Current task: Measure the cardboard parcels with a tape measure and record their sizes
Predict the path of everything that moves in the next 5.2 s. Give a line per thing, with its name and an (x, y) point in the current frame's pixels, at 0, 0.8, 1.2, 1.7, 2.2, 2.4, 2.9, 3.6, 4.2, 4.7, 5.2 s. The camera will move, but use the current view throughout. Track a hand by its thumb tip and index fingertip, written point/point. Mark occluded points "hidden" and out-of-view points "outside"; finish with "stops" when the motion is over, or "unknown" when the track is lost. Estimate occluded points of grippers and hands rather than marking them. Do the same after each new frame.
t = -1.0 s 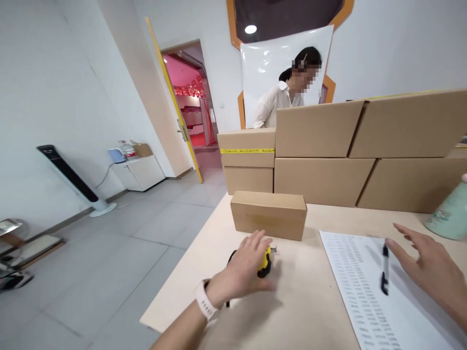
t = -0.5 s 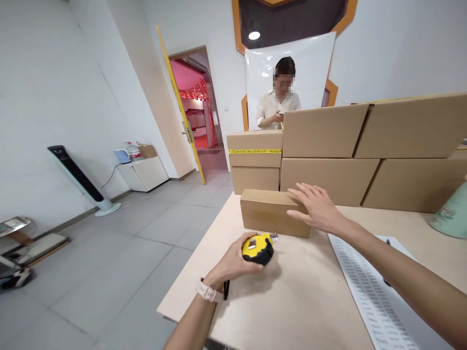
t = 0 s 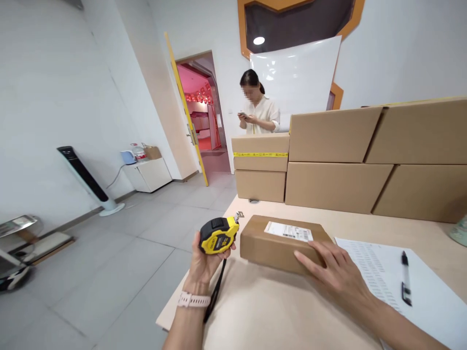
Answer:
yellow and black tape measure: (217, 236) (265, 237) (231, 231) (224, 232) stops
small flat cardboard parcel with shipping label: (285, 245) (292, 252) stops
left hand: (202, 230)/(228, 228) (262, 229)/(267, 234) (231, 219)/(235, 227) (222, 216)/(226, 232) stops
right hand: (316, 264)/(299, 254) (310, 225)/(304, 235) (339, 228)/(341, 235) (329, 236)/(334, 246) stops

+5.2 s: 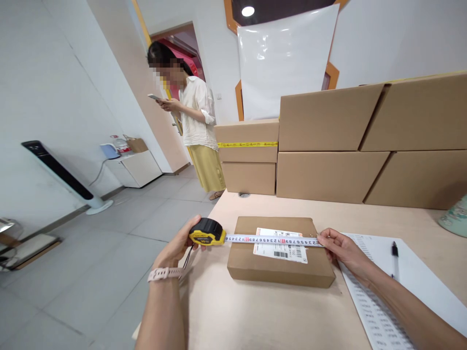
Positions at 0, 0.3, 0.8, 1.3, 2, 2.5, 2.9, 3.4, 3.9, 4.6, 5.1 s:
yellow and black tape measure: (207, 232) (207, 233) (207, 233) (207, 232) (207, 233) (207, 233) (230, 276) (297, 339) (289, 333) (296, 340) (297, 341)
left hand: (201, 216)/(208, 235) (201, 216)/(208, 235) (202, 216)/(207, 233) (201, 216)/(208, 234) (201, 216)/(208, 234) (202, 216)/(208, 234) (210, 280)/(231, 239) unknown
right hand: (319, 234)/(322, 244) (319, 235)/(322, 245) (318, 235)/(322, 245) (318, 235)/(322, 245) (318, 235)/(322, 245) (318, 236)/(322, 245) (360, 210)/(359, 213) (281, 213)/(281, 215) (276, 218)/(279, 222) stops

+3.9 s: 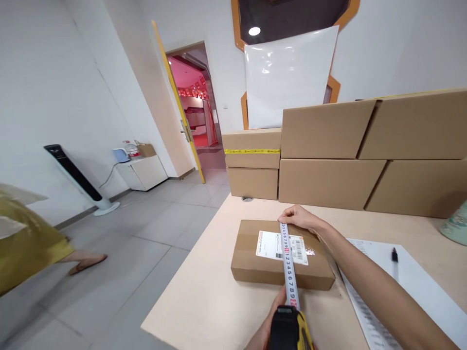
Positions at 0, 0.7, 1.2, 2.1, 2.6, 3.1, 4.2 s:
yellow and black tape measure: (289, 329) (296, 336) (296, 336) (298, 337) (295, 336) (290, 336) (297, 343)
left hand: (288, 309)/(290, 278) (298, 318)/(282, 279) (304, 319)/(282, 277) (306, 319)/(283, 278) (305, 316)/(282, 277) (297, 317)/(279, 278) (298, 347)/(283, 275)
right hand: (278, 220)/(281, 224) (277, 221)/(279, 224) (277, 222)/(279, 222) (276, 222)/(280, 223) (277, 222)/(280, 222) (277, 222)/(280, 222) (296, 203)/(294, 205)

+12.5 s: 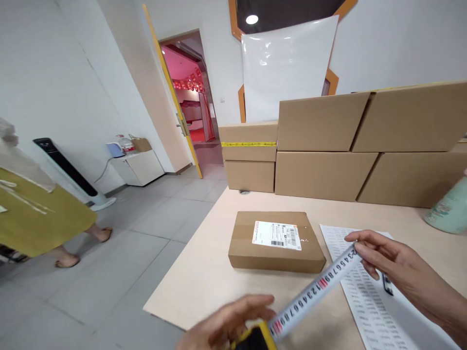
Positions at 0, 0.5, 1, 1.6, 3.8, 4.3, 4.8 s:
yellow and black tape measure: (254, 338) (216, 228) (226, 220) (228, 218) (243, 318) stops
left hand: outside/(270, 301) (207, 219)/(222, 227) (214, 209)/(227, 220) (229, 217)/(234, 219) unknown
right hand: (357, 246)/(344, 239) (310, 224)/(307, 227) (310, 230)/(310, 233) (295, 230)/(293, 229) (267, 275)/(278, 269) (272, 279)/(277, 275) (279, 295)/(281, 278)

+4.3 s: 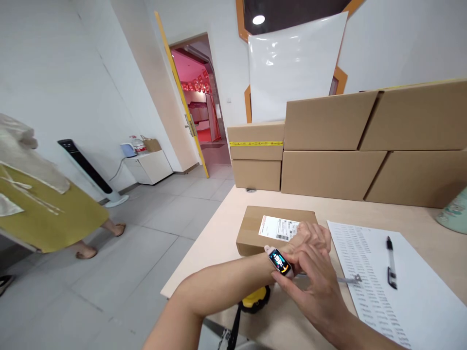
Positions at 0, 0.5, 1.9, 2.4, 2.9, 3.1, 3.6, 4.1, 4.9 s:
yellow and black tape measure: (254, 298) (254, 298) (240, 208) (238, 206) (238, 204) (237, 205) (225, 208) (216, 210) (216, 213)
right hand: (279, 267)/(284, 263) (286, 279)/(288, 264) (317, 217)/(319, 224) (314, 220)/(320, 228) (316, 219)/(323, 227) (316, 220)/(322, 229) (313, 225)/(316, 229) stops

